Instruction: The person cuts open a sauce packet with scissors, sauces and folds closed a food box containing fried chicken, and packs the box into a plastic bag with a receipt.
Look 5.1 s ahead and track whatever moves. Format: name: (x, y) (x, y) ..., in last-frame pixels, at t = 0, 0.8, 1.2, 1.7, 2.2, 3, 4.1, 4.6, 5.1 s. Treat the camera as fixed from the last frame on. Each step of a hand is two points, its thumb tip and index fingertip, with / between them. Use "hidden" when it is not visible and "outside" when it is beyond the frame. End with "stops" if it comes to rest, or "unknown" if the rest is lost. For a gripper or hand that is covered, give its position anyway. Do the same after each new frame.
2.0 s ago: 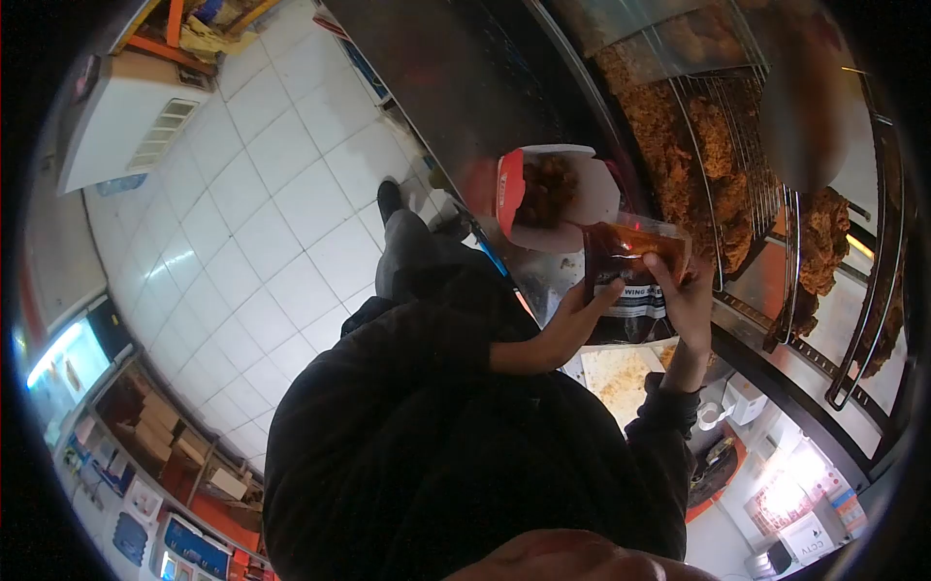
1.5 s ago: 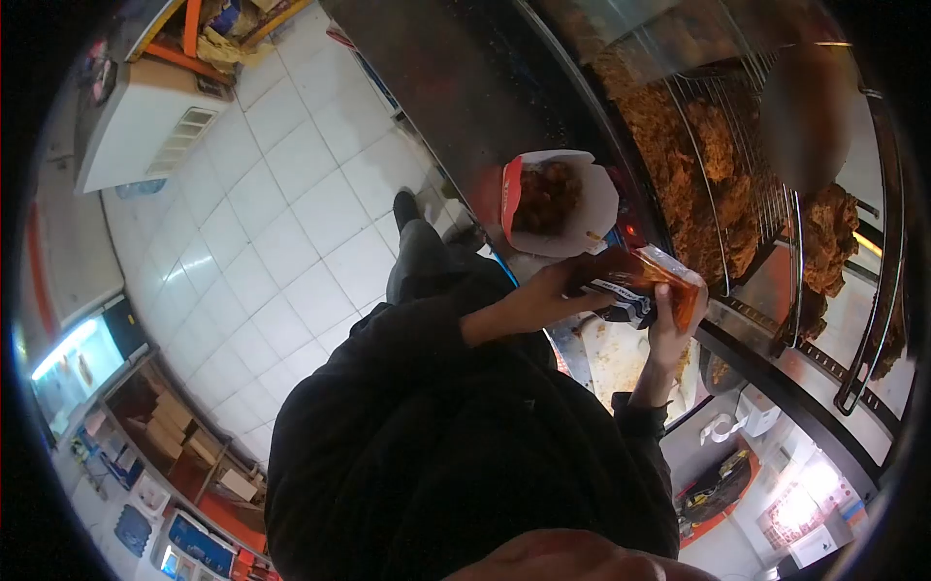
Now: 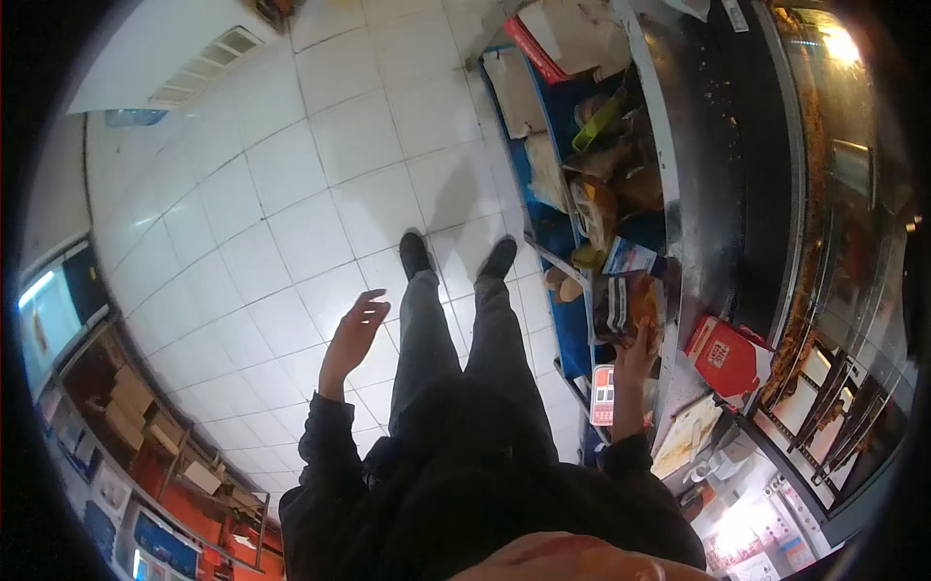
sauce pouch with black and white label: (627, 306) (663, 219) (662, 219) (659, 212) (661, 221) (658, 211) (661, 194) (662, 195) (655, 199)
brown sauce pouch: (640, 186) (640, 186) (640, 186) (640, 186) (640, 186) (640, 186) (663, 138) (663, 139) (657, 144)
left hand: (385, 308)/(384, 293) (419, 299)/(416, 289) (430, 303)/(428, 294) (438, 304)/(436, 293) (437, 304)/(437, 293) (598, 208)/(604, 194) (656, 158)/(667, 140) (659, 160)/(667, 143) (658, 168)/(666, 141)
right hand: (638, 323)/(647, 315) (673, 225)/(671, 218) (671, 212)/(669, 208) (665, 209)/(658, 197) (654, 221)/(665, 221) (659, 202)/(654, 195) (664, 192)/(664, 179) (662, 185)/(660, 181) (636, 179)/(647, 176)

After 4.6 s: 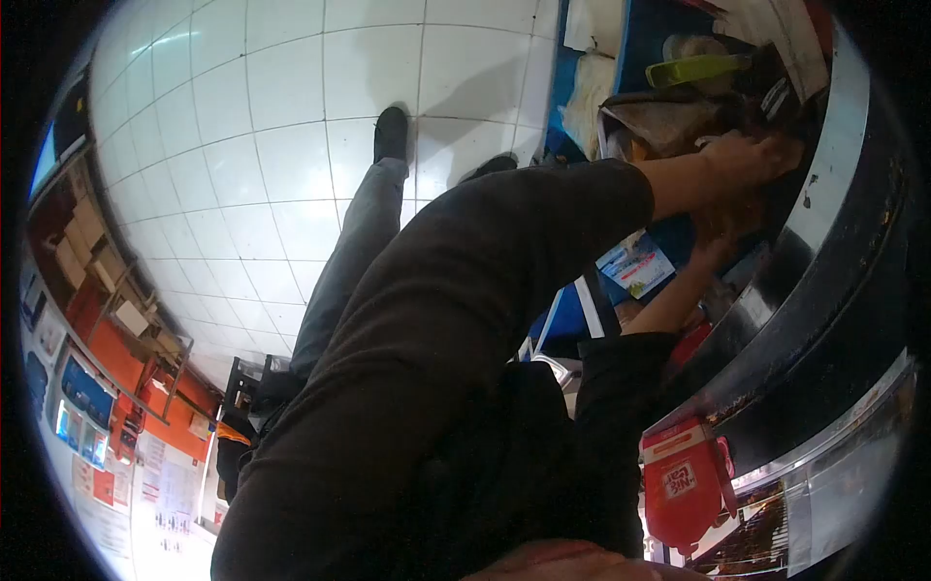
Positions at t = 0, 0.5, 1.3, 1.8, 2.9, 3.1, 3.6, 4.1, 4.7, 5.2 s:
white paper receipt: hidden hidden hidden hidden hidden hidden hidden outside (593, 576) (502, 570)
sliding glass door: hidden hidden hidden hidden hidden (857, 454) (738, 452) stops
brown sauce pouch: (778, 153) (768, 154) (760, 171) hidden hidden hidden hidden hidden hidden hidden
left hand: (761, 175)/(783, 162) (754, 183)/(787, 159) (734, 195)/(763, 148) (633, 489)/(691, 485) outside outside unknown
right hand: (736, 205)/(734, 196) (707, 174)/(720, 180) (657, 255)/(657, 241) (651, 566)/(653, 566) outside unknown

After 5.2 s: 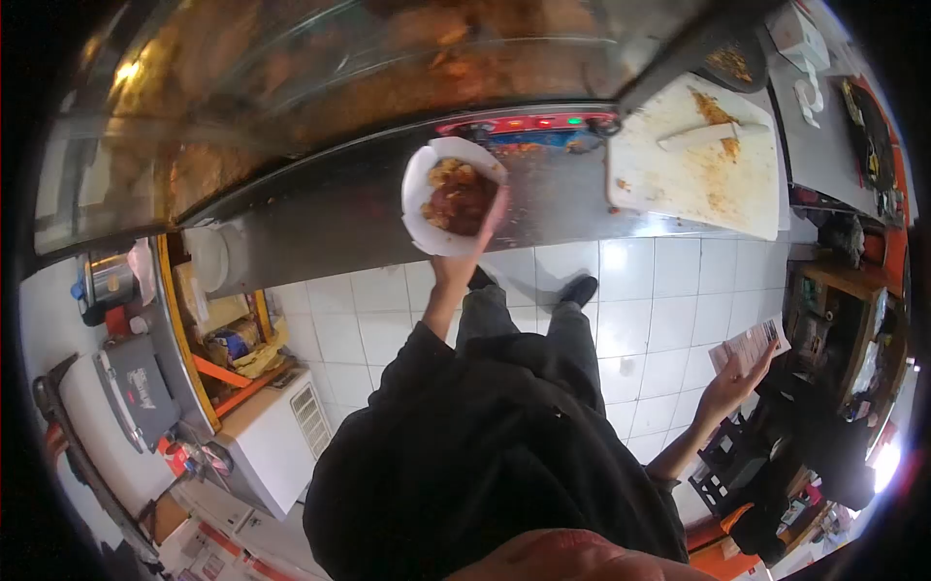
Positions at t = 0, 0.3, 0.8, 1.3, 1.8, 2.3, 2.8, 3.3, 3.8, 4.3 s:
red paper box of fried chicken: (455, 198) (477, 196) (662, 241) (828, 128) (864, 163) (865, 162) (869, 167) (866, 169) (876, 178) (871, 175)
white paper receipt: (749, 349) (805, 365) (831, 226) (841, 164) (837, 191) (841, 149) stops
left hand: (493, 225)/(454, 198) (513, 207)/(447, 215) (675, 230)/(619, 236) (825, 151)/(821, 133) (861, 176)/(856, 149) (865, 188)/(857, 167) (868, 162)/(861, 148) (872, 157)/(867, 151) (876, 174)/(873, 165) (872, 175)/(871, 164)
right hand: (742, 354)/(777, 338) (802, 375)/(828, 369) (844, 243)/(861, 235) (856, 178)/(862, 168) (858, 185)/(858, 179) (870, 172)/(865, 162) (871, 170)/(870, 167) (863, 171)/(860, 162) (879, 182)/(877, 178) (873, 170)/(872, 170)

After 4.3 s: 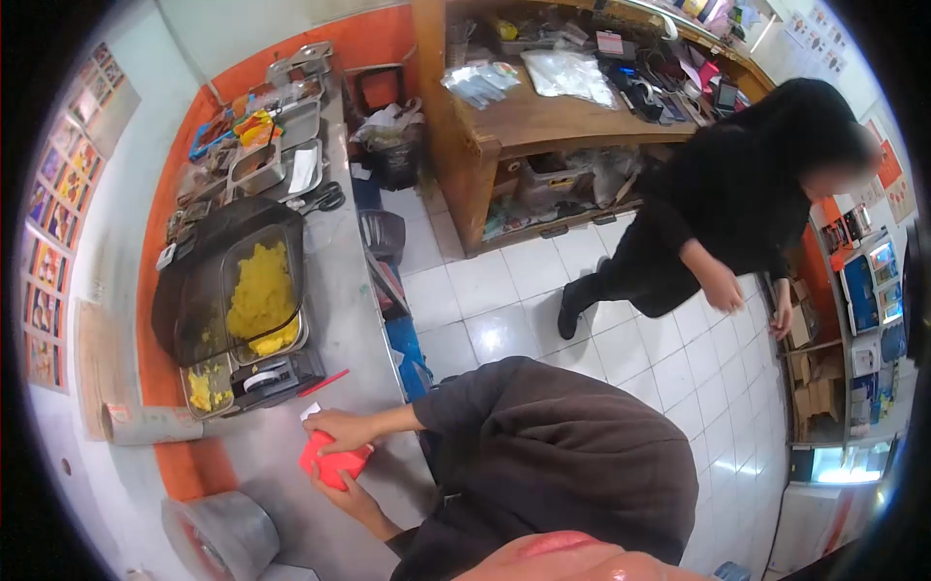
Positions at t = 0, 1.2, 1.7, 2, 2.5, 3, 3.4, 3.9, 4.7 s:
red paper box of fried chicken: (335, 458) (332, 455) (331, 452) (332, 455) (337, 453) (359, 506) (375, 525) (470, 279) (550, 90)
white paper receipt: (310, 414) (310, 414) (310, 414) (310, 414) (323, 423) (354, 448) (457, 258) (635, 155) (568, 116)
left hand: (339, 471)/(314, 464) (334, 474)/(299, 468) (337, 476)/(300, 469) (336, 476)/(298, 468) (349, 452)/(305, 456) (371, 509)/(324, 515) (385, 528)/(340, 538) (505, 277)/(461, 246) (570, 85)/(553, 60)
right hand: (321, 456)/(315, 438) (309, 455)/(313, 450) (307, 451)/(309, 444) (314, 457)/(311, 451) (315, 427)/(308, 429) (357, 444)/(345, 437) (451, 283)/(448, 279) (649, 147)/(635, 138) (578, 109)/(577, 105)

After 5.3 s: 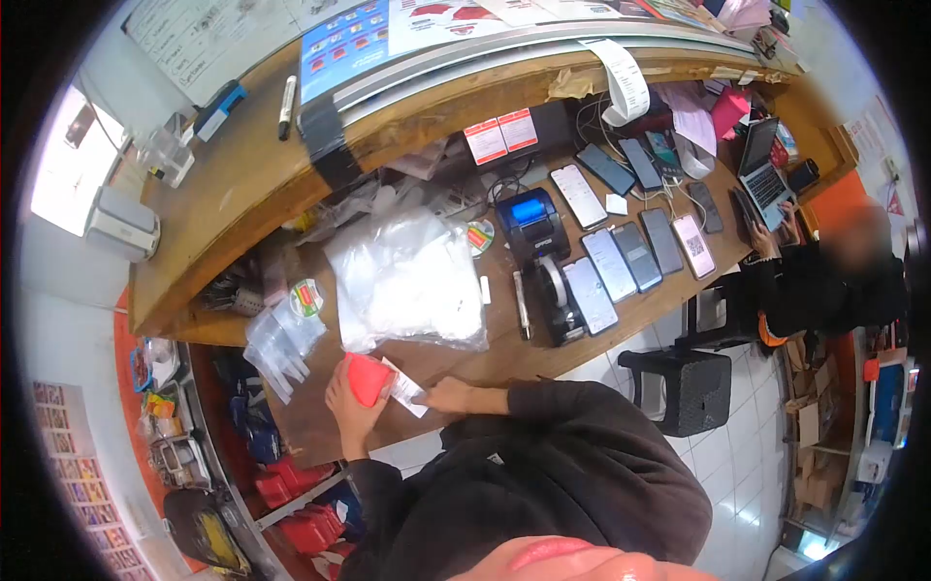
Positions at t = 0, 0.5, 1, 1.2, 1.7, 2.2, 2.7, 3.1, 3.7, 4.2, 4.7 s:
left hand: (384, 394)/(348, 360) (417, 369)/(406, 378) (413, 384)/(408, 397) (413, 382)/(410, 397) (400, 322)/(396, 324) (336, 122)/(291, 204) (327, 138)/(286, 207) (335, 127)/(292, 196) (343, 119)/(294, 200) (347, 108)/(302, 187) (347, 115)/(335, 117)
right hand: (429, 403)/(413, 399) (444, 397)/(434, 395) (441, 384)/(437, 384) (501, 321)/(498, 320) (717, 70)/(715, 70) (681, 39)/(676, 23) (679, 46)/(673, 45) (677, 48)/(672, 49) (680, 52)/(677, 44) (853, 211)/(855, 200) (861, 298)/(850, 339)

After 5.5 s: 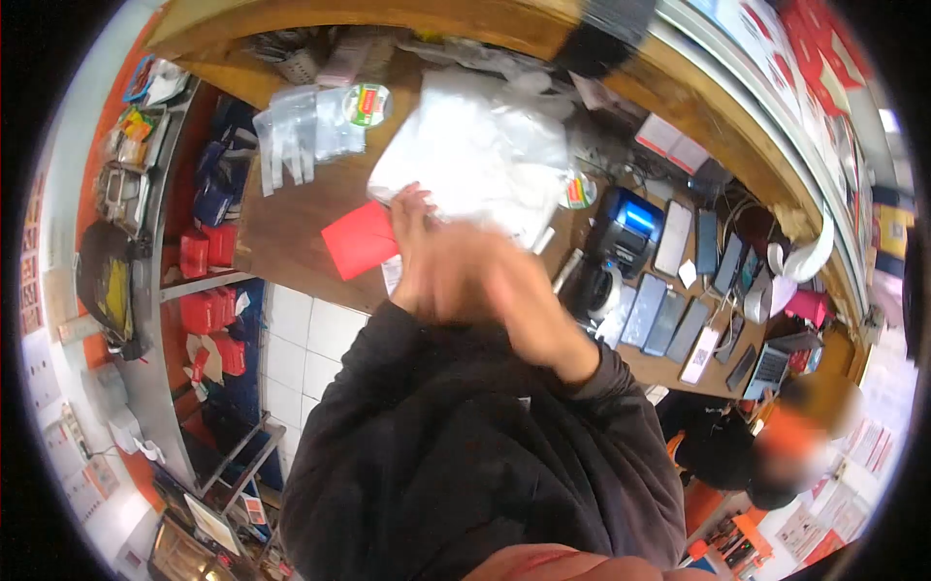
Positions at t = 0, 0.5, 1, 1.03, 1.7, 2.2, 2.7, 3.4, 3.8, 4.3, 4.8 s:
clear plastic carrier bag: hidden (470, 176) (468, 177) (468, 179) (474, 313) (594, 350) (646, 382) (697, 354) (687, 372) (708, 372) (709, 381)
pack of white plastic bags: (477, 157) (475, 161) (475, 158) (476, 160) (492, 138) (484, 166) (487, 168) (473, 165) (475, 167) (469, 166) (479, 161)
left hand: (417, 199)/(417, 186) (463, 201)/(466, 187) (464, 174)/(460, 196) (464, 172)/(459, 198) (481, 190)/(455, 191) (458, 204)/(416, 208) (494, 173)/(457, 147) (480, 195)/(479, 192) (493, 169)/(491, 156) (505, 155)/(505, 135) (487, 154)/(487, 144)
right hand: (489, 268)/(441, 290) (467, 169)/(472, 165) (471, 166)/(476, 165) (471, 168)/(476, 166) (587, 308)/(544, 298) (673, 352)/(650, 356) (698, 400)/(680, 387) (745, 376)/(730, 367) (730, 401)/(717, 388) (736, 388)/(725, 373) (730, 402)/(725, 386)

